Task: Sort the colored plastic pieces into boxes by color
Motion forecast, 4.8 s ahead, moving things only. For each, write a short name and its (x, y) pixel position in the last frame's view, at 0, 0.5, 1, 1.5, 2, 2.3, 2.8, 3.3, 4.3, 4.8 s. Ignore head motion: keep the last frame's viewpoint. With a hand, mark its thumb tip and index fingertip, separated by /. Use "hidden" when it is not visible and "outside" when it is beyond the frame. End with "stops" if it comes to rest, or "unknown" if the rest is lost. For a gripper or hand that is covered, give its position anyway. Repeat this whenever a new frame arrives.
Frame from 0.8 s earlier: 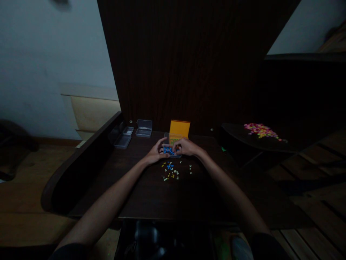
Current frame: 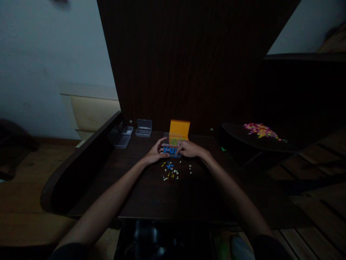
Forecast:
right hand: (181, 152)/(175, 156) (179, 162)/(174, 163) (175, 166)/(174, 167) (178, 161)/(175, 162) (176, 153)/(174, 155) (178, 154)/(173, 156) (176, 158)/(172, 157) (176, 154)/(174, 155) (179, 155)/(173, 158) (174, 163)/(170, 164)

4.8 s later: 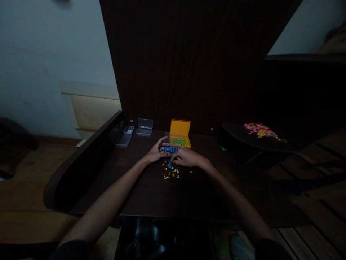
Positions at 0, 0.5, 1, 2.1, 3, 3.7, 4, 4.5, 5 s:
right hand: (175, 162)/(171, 163) (174, 165)/(172, 166) (175, 164)/(174, 166) (171, 158)/(169, 159) (172, 160)/(171, 162) (172, 151)/(171, 153) (174, 151)/(171, 152) (173, 165)/(168, 165) (173, 164)/(168, 166)

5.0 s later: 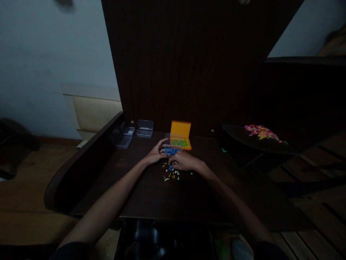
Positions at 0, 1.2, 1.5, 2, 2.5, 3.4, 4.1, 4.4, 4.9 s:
right hand: (174, 166)/(169, 167) (174, 165)/(172, 166) (175, 152)/(173, 153) (171, 154)/(168, 155) (175, 158)/(170, 159) (172, 169)/(170, 170) (172, 158)/(171, 160) (175, 153)/(173, 154) (173, 155)/(170, 155)

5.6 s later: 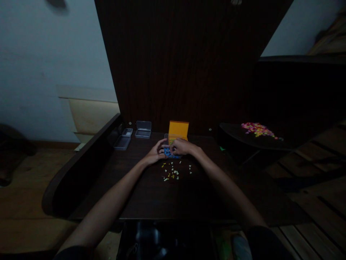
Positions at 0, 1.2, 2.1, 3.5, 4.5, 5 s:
clear plastic box with blue pieces: (172, 150) (173, 149) (175, 149) (165, 140) (162, 133) (162, 133)
left hand: (168, 158)/(168, 140) (167, 158)/(167, 139) (168, 157)/(165, 143) (163, 147)/(163, 149) (156, 139)/(158, 141) (149, 139)/(149, 134)
right hand: (173, 153)/(171, 153) (185, 149)/(185, 142) (181, 159)/(185, 142) (183, 153)/(183, 147) (184, 152)/(181, 155) (185, 153)/(181, 154)

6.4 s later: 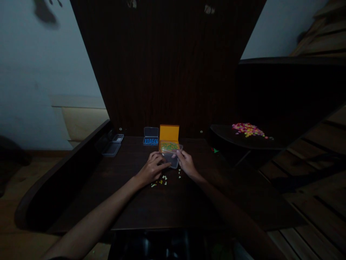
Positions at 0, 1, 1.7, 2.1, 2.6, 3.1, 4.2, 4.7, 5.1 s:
empty clear plastic box: (171, 156) (161, 153) (161, 153) (165, 152) (164, 153) (164, 153) (165, 154) stops
left hand: (162, 167)/(172, 165) (164, 163)/(155, 142) (164, 163)/(157, 143) (162, 161)/(160, 146) (161, 160)/(159, 147) (161, 160)/(160, 147) (162, 162)/(161, 148) stops
right hand: (177, 152)/(171, 154) (179, 176)/(183, 174) (181, 176)/(180, 173) (182, 174)/(180, 173) (183, 172)/(180, 171) (182, 172)/(178, 173) (179, 159)/(178, 159) (168, 158)/(164, 159) (169, 158)/(165, 158)

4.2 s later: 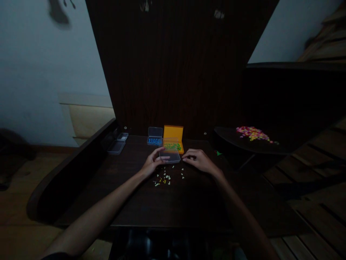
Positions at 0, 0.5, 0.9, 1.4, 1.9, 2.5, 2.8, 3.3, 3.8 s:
left hand: (166, 162)/(164, 148) (167, 164)/(166, 150) (166, 164)/(166, 150) (166, 165)/(166, 151) (166, 164)/(166, 150) (166, 164)/(166, 150) (165, 162)/(164, 149) (162, 160)/(161, 148) (160, 157)/(158, 146)
right hand: (183, 159)/(181, 160) (171, 158)/(168, 159) (173, 159)/(168, 158) (174, 158)/(169, 158) (174, 157)/(170, 157) (175, 158)/(169, 158) (181, 158)/(177, 158) (180, 171)/(177, 172) (175, 168)/(172, 168)

